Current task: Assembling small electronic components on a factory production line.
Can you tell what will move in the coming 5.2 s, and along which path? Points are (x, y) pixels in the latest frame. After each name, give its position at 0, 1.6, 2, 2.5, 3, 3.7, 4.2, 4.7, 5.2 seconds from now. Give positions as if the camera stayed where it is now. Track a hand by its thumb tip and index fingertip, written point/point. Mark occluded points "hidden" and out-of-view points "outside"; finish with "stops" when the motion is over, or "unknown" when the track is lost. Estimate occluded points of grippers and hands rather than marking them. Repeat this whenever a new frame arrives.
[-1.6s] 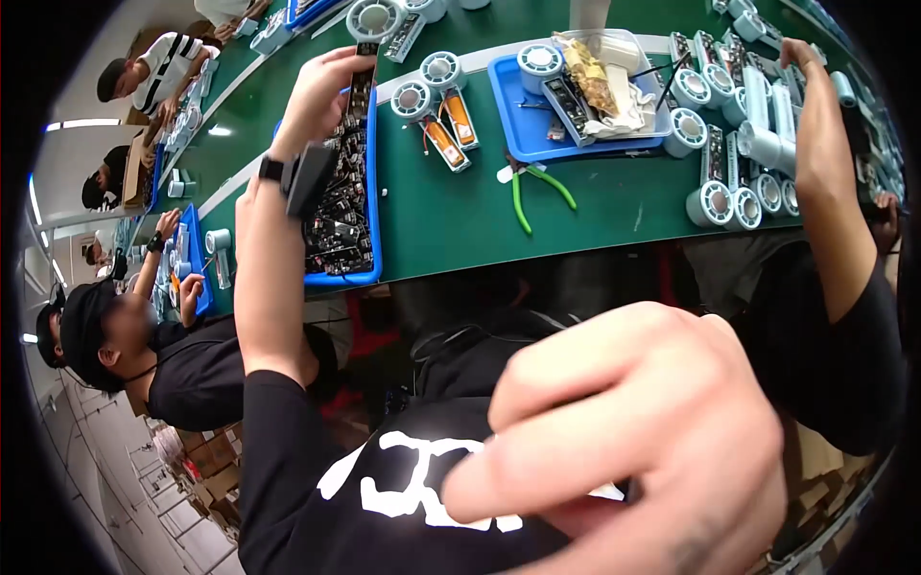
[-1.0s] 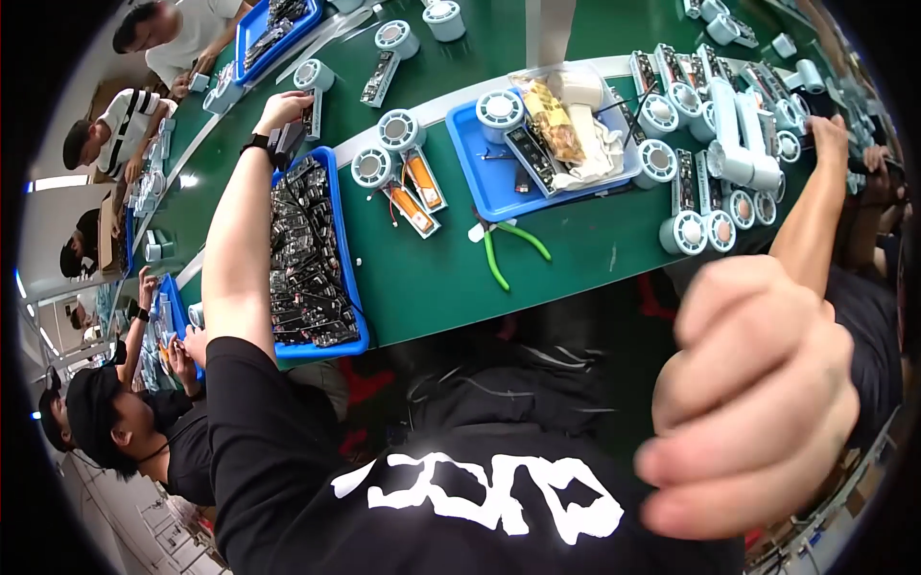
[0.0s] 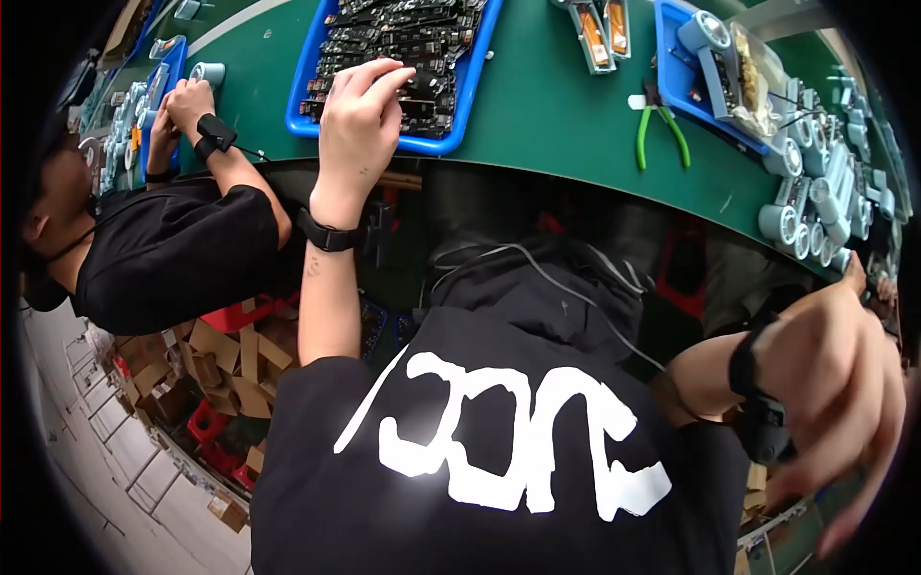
left hand: (390, 90)/(400, 74) (537, 98)/(524, 96) (566, 100)/(558, 102) (479, 86)/(519, 93) (507, 87)/(529, 88) (524, 99)/(527, 102) (522, 113)/(520, 103) (515, 118)/(503, 92) (515, 115)/(527, 99)
right hand: (780, 434)/(764, 456) (554, 102)/(548, 94) (576, 100)/(568, 86) (535, 84)/(533, 79) (544, 107)/(543, 94) (542, 103)/(542, 93) (545, 101)/(547, 96) (558, 91)/(560, 89) (548, 98)/(552, 93)

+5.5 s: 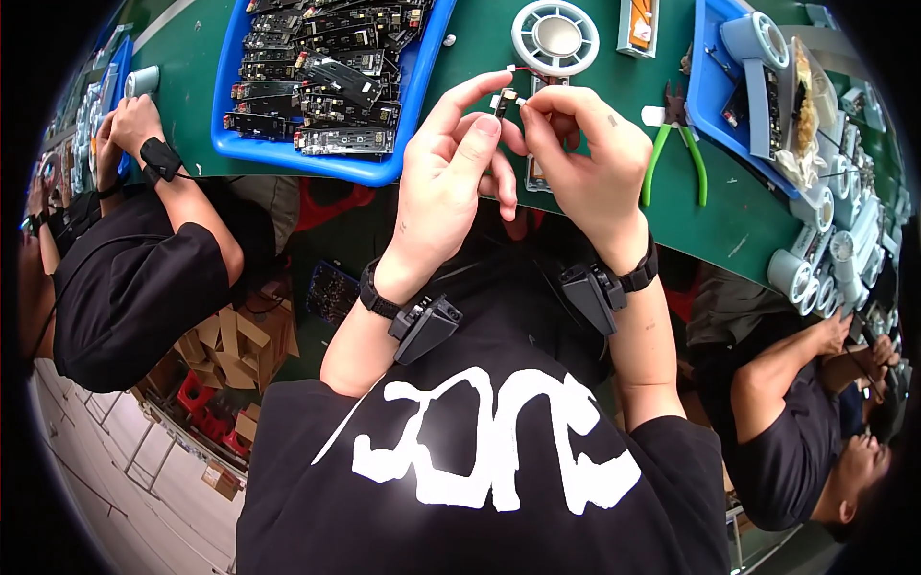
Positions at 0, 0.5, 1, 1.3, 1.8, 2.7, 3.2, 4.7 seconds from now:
left hand: (491, 113)/(507, 82) (503, 122)/(509, 88) (498, 120)/(516, 96) (497, 120)/(511, 96) (497, 123)/(514, 96) (503, 119)/(518, 90) (498, 127)/(515, 98) (515, 133)/(537, 100)
right hand: (525, 110)/(534, 99) (524, 113)/(530, 104) (529, 116)/(533, 110) (529, 119)/(530, 107) (524, 113)/(524, 100) (530, 113)/(531, 103) (537, 115)/(533, 100) (558, 124)/(549, 105)

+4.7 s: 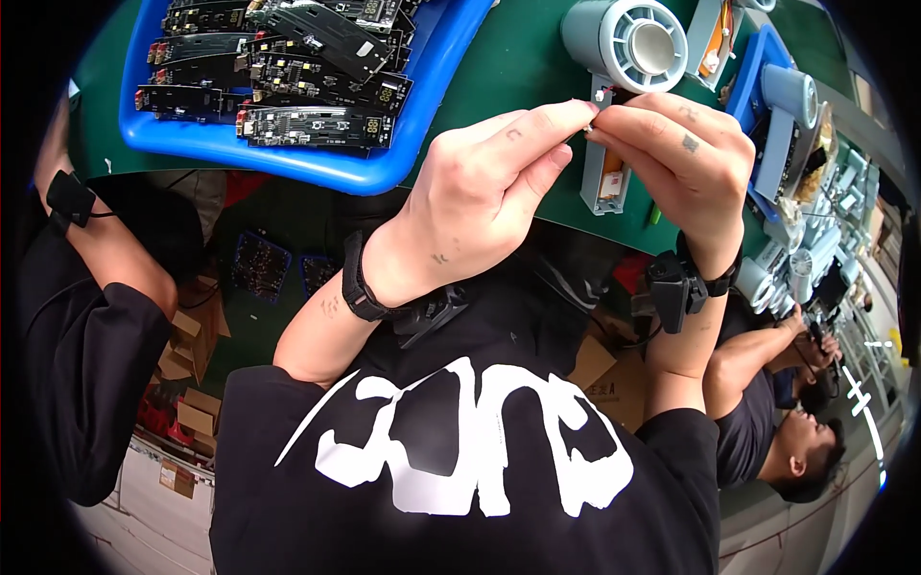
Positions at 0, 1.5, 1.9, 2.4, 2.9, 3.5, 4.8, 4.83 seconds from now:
narrow black circuit board: hidden hidden hidden (560, 132) (546, 195) hidden (644, 171) (644, 171)
left hand: (557, 141)/(596, 109) (560, 137)/(593, 99) (559, 147)/(598, 109) (559, 146)/(575, 96) (542, 171)/(530, 123) (570, 114)/(547, 108) (617, 121)/(627, 94) (618, 122)/(631, 97)
right hand: (602, 136)/(606, 118) (598, 126)/(610, 111) (597, 130)/(607, 115) (580, 130)/(590, 118) (523, 229)/(567, 193) (559, 198)/(579, 187) (654, 169)/(651, 110) (656, 169)/(652, 110)

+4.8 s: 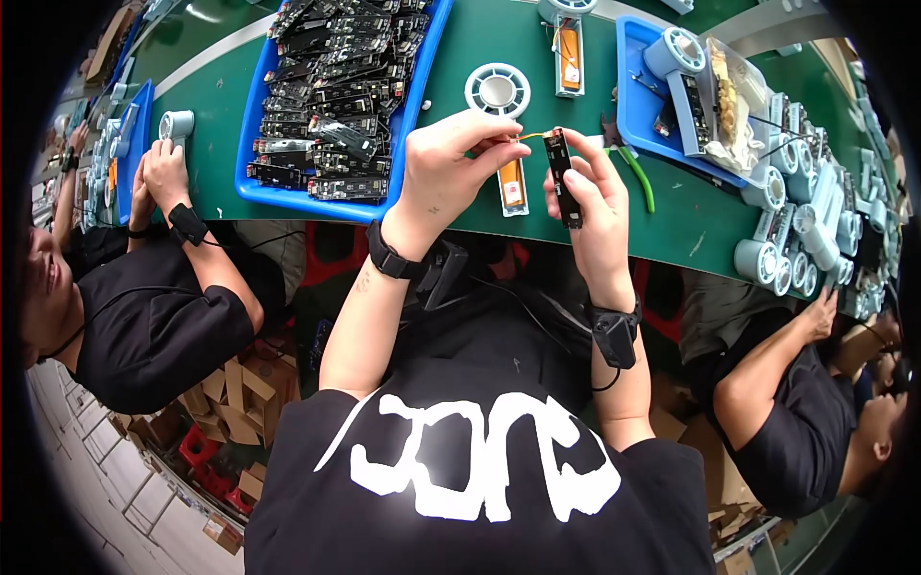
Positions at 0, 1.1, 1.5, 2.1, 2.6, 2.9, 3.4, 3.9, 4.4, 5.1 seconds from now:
narrow black circuit board: (563, 178) (558, 177) (548, 161) (550, 162) (542, 163) (543, 160) (542, 162) (541, 163) (515, 149) (541, 150)
left hand: (516, 148)/(512, 128) (530, 145)/(529, 134) (529, 139)/(528, 129) (527, 139)/(525, 131) (525, 146)/(523, 138) (518, 142)/(521, 129) (515, 140)/(519, 132) (522, 145)/(518, 139) (499, 140)/(502, 118) (512, 161)/(505, 147)
right hand: (565, 171)/(553, 133) (555, 176)/(551, 132) (549, 181)/(548, 132) (546, 184)/(549, 132) (540, 185)/(541, 136) (543, 184)/(542, 132) (537, 187)/(539, 136) (543, 183)/(542, 134) (542, 176)/(533, 136) (545, 171)/(539, 137)

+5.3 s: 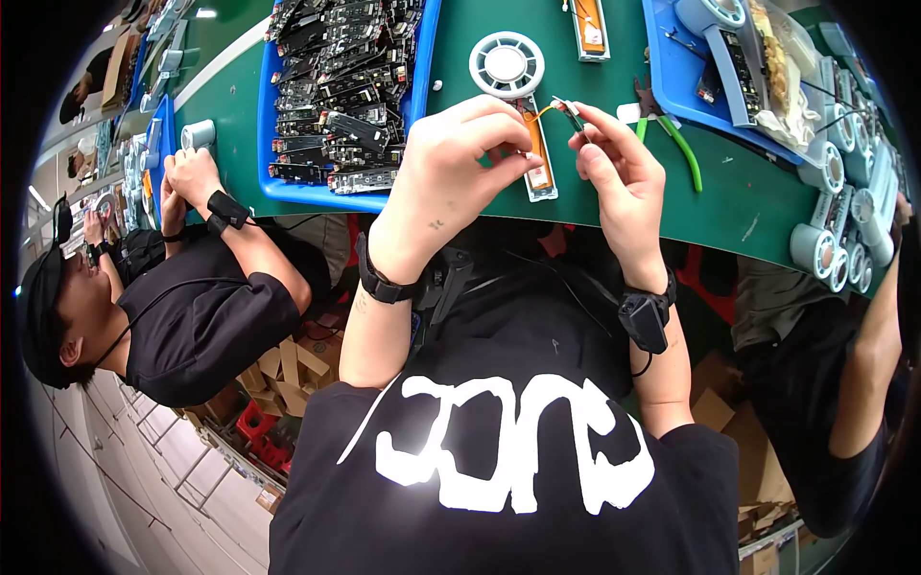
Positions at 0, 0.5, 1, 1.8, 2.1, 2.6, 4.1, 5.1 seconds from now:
narrow black circuit board: (574, 119) (575, 121) (571, 115) (624, 125) (620, 127) (605, 130) (599, 158) (598, 165)
left hand: (537, 156)/(525, 143) (544, 159)/(535, 144) (530, 162)/(526, 144) (566, 145)/(559, 123) (560, 142)/(553, 127) (551, 124)/(553, 106) (557, 146)/(544, 125) (550, 156)/(538, 138)
right hand: (577, 150)/(572, 107) (585, 145)/(574, 106) (578, 139)/(568, 100) (626, 133)/(618, 99) (624, 137)/(614, 103) (600, 143)/(593, 106) (572, 190)/(588, 128) (570, 197)/(576, 141)

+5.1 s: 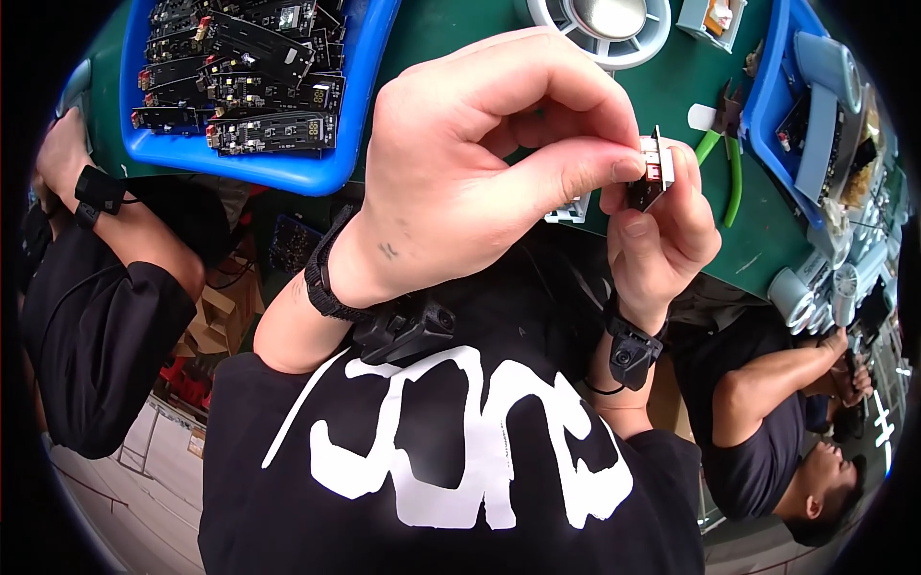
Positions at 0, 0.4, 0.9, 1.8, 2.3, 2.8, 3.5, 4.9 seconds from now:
narrow black circuit board: (651, 175) (642, 173) (638, 192) (607, 163) (628, 132) (628, 132) (595, 141) (622, 146)
left hand: (630, 176)/(620, 138) (618, 173)/(614, 123) (616, 184)/(635, 141) (570, 146)/(589, 106) (549, 91)/(549, 34) (518, 30)/outside (530, 62)/(531, 34) (603, 125)/(590, 121)
right hand: (602, 210)/(659, 153) (603, 239)/(644, 144) (598, 237)/(638, 155) (589, 193)/(647, 122) (633, 574)/outside (497, 550)/(494, 544) (591, 159)/(621, 94) (614, 179)/(640, 127)

